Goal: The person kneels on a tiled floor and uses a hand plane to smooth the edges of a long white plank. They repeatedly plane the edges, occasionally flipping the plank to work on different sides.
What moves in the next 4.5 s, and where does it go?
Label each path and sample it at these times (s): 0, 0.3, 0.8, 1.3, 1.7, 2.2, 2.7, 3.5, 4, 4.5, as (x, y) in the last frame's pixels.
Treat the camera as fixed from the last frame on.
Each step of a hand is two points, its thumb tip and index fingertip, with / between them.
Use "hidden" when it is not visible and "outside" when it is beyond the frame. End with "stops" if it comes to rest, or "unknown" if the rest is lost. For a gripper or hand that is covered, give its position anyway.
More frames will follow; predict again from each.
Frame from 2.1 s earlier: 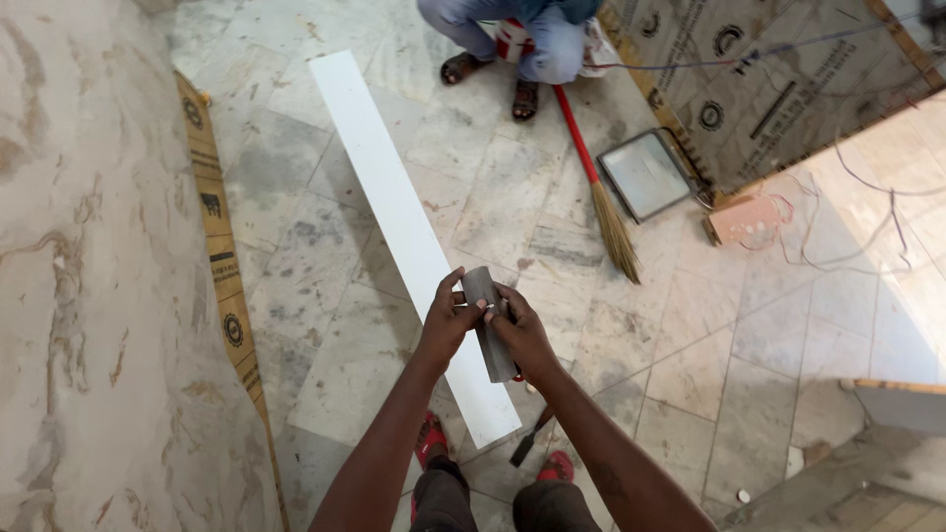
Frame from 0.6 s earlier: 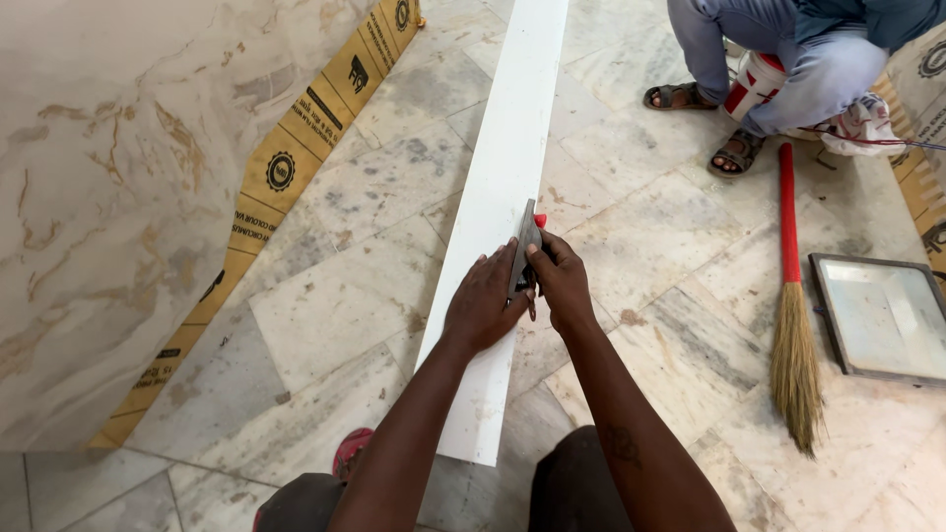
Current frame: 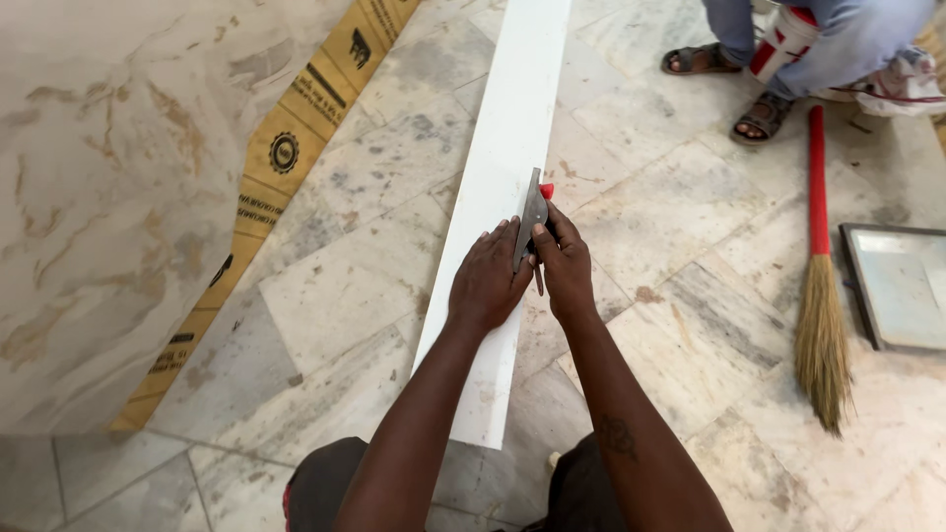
metal hand plane with red knob: (532, 222) (543, 220) (538, 273) (530, 334) (533, 306) (543, 234) (548, 163) (518, 195) (511, 217) (515, 227)
chisel with wooden handle: (491, 500) (491, 500) (491, 500) (491, 500) (491, 500) (491, 500) (491, 500) (491, 500) (491, 500) outside
left hand: (532, 257)/(513, 220) (537, 270)/(524, 222) (506, 262)/(523, 232) (501, 256)/(514, 230) (500, 257)/(511, 229) (500, 259)/(512, 231) (493, 258)/(506, 227) (513, 249)/(502, 210) (499, 263)/(490, 229) (509, 259)/(497, 218)
right hand: (538, 228)/(540, 206) (541, 228)/(544, 217) (547, 274)/(552, 240) (536, 341)/(545, 303) (543, 302)/(546, 273) (552, 225)/(552, 204) (558, 146)/(557, 131) (516, 185)/(523, 193) (598, 265)/(597, 267) outside

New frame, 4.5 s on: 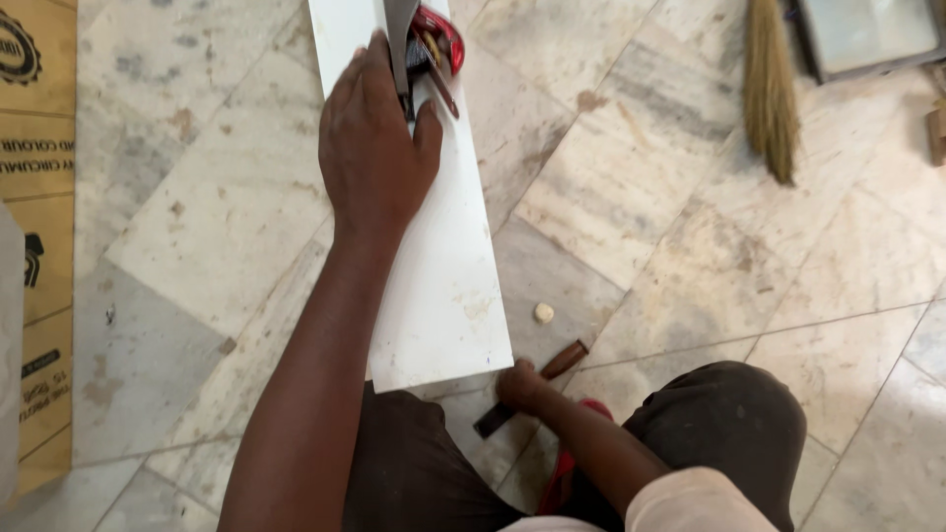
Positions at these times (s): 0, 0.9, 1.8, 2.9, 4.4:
metal hand plane with red knob: (414, 44) hidden outside (447, 41) (510, 338)
chisel with wooden handle: (529, 389) hidden (177, 319) (186, 312) (186, 312)
left hand: (423, 107)/(376, 37) (392, 184)/(346, 91) (226, 330)/(199, 328) (385, 58)/(385, 6) (400, 44)/outside
right hand: (512, 392)/(516, 388) (324, 30)/outside (367, 109)/outside (446, 60)/outside (520, 335)/(501, 302)

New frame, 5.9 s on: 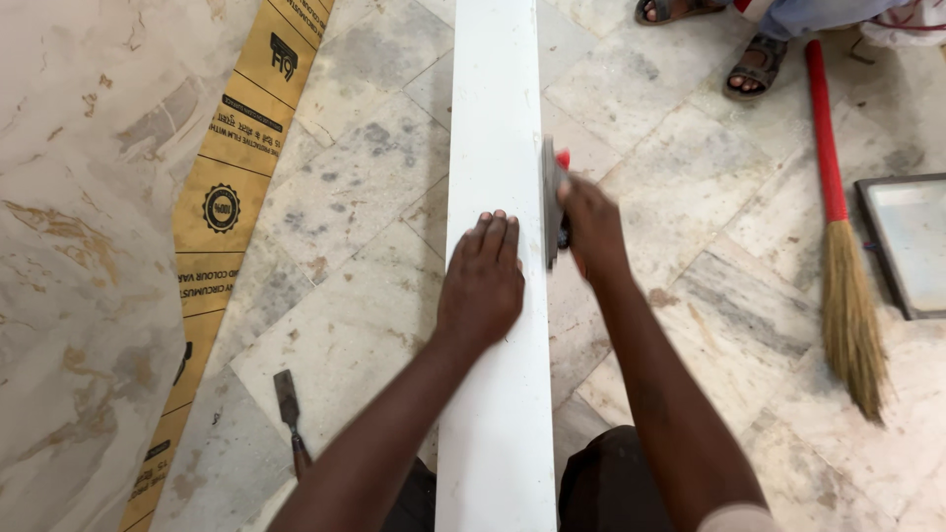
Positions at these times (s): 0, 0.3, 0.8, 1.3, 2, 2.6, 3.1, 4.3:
metal hand plane with red knob: (554, 202) (573, 347) (558, 163) (557, 170) (564, 301) (561, 205) (572, 456) outside
left hand: (516, 262)/(508, 220) (528, 174)/(515, 139) (523, 161)/(510, 127) (521, 156)/(509, 123) (525, 152)/(514, 118) (523, 149)/(516, 114) (535, 242)/(527, 202) (529, 254)/(527, 216)
right hand: (563, 189)/(553, 184) (582, 333)/(571, 315) (566, 143)/(558, 140) (566, 151)/(557, 149) (578, 290)/(575, 283) (574, 183)/(562, 186) (588, 443)/(578, 412) (591, 530)/(581, 496)

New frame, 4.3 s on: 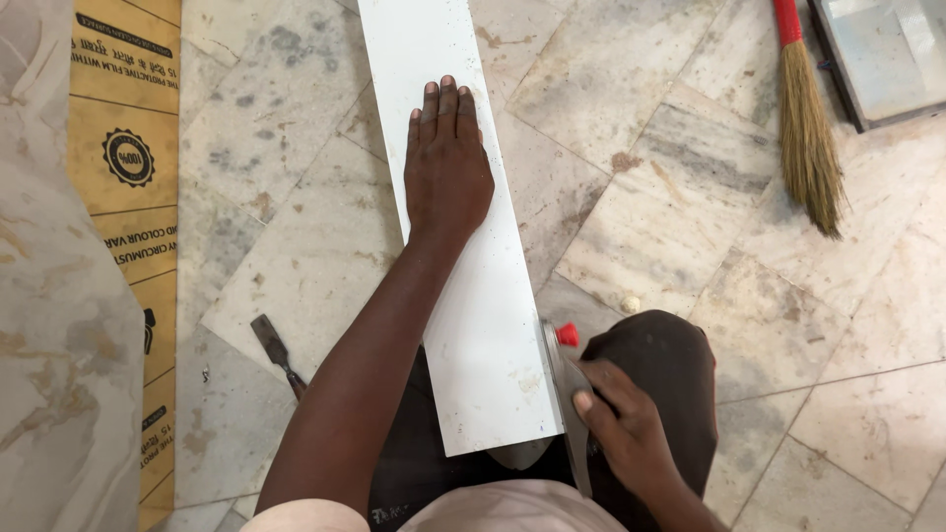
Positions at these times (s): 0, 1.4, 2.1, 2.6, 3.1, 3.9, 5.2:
metal hand plane with red knob: (569, 402) (576, 419) (582, 430) (520, 238) (588, 469) (585, 426) (604, 478)
left hand: (471, 135)/(460, 91) (507, 247)/(479, 200) (495, 257)/(485, 206) (491, 254)/(482, 206) (491, 258)/(479, 205) (496, 262)/(488, 210) (498, 265)/(496, 216)
right hand: (578, 393)/(565, 366) (585, 412)/(570, 380) (594, 423)/(585, 400) (533, 225)/(516, 206) (599, 460)/(585, 428) (597, 416)/(584, 389) (614, 458)/(604, 425)

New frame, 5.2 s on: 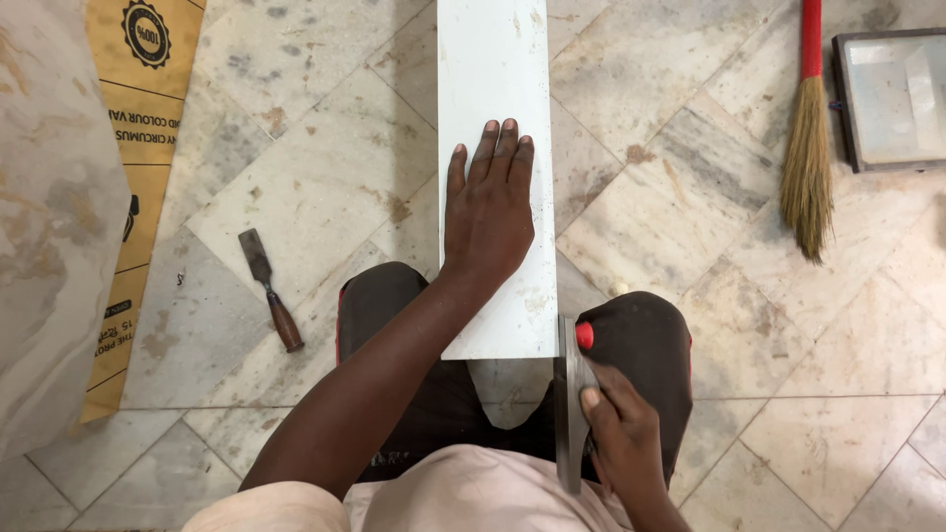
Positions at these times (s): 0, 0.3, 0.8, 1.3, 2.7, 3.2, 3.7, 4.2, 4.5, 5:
metal hand plane with red knob: (573, 399) (562, 187) (580, 391) (561, 176) (562, 151) (570, 306) (577, 403) (573, 349) (567, 261) (571, 336)
right hand: (588, 379)/(580, 356) (574, 157)/(567, 160) (593, 375)/(583, 347) (577, 155)/(566, 149) (580, 128)/(565, 133) (577, 284)/(578, 257) (590, 381)/(589, 344) (586, 337)/(584, 296) (581, 241)/(576, 210) (582, 324)/(578, 285)

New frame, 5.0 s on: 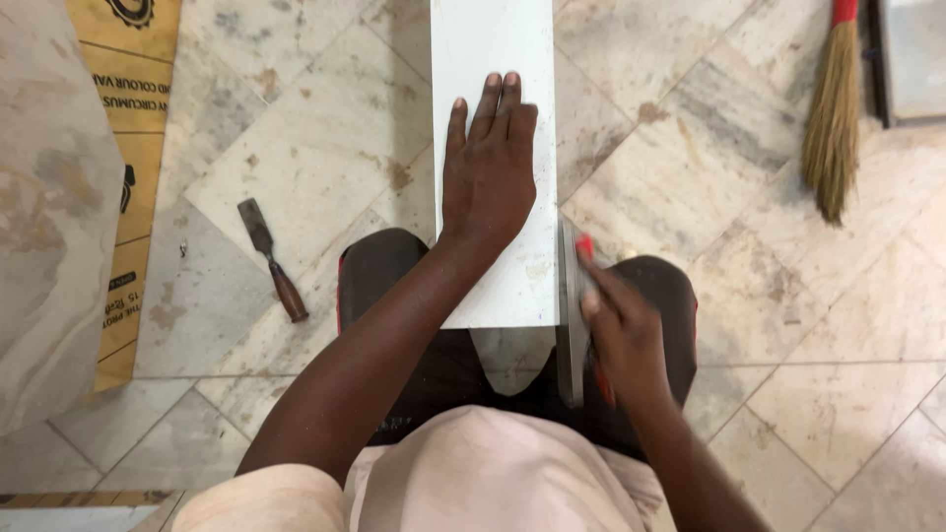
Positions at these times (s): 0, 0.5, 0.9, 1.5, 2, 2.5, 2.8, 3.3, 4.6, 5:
metal hand plane with red knob: (573, 312) (573, 367) (574, 210) (576, 95) (576, 101) (583, 139) outside (577, 151) (582, 263) (573, 27)
left hand: (516, 142)/(524, 113) (517, 142)/(527, 112) (515, 147)/(526, 112) (532, 145)/(532, 117) (520, 102)/(525, 89) (525, 51)/outside (524, 63)/(527, 7) (517, 42)/outside (524, 36)/outside (524, 44)/outside
right hand: (585, 299)/(583, 259) (587, 344)/(588, 304) (585, 194)/(583, 160) (591, 66)/(587, 39) (596, 68)/(592, 56) (601, 118)/(595, 91) outside (593, 128)/(594, 104) (592, 236)/(593, 202) (591, 8)/outside

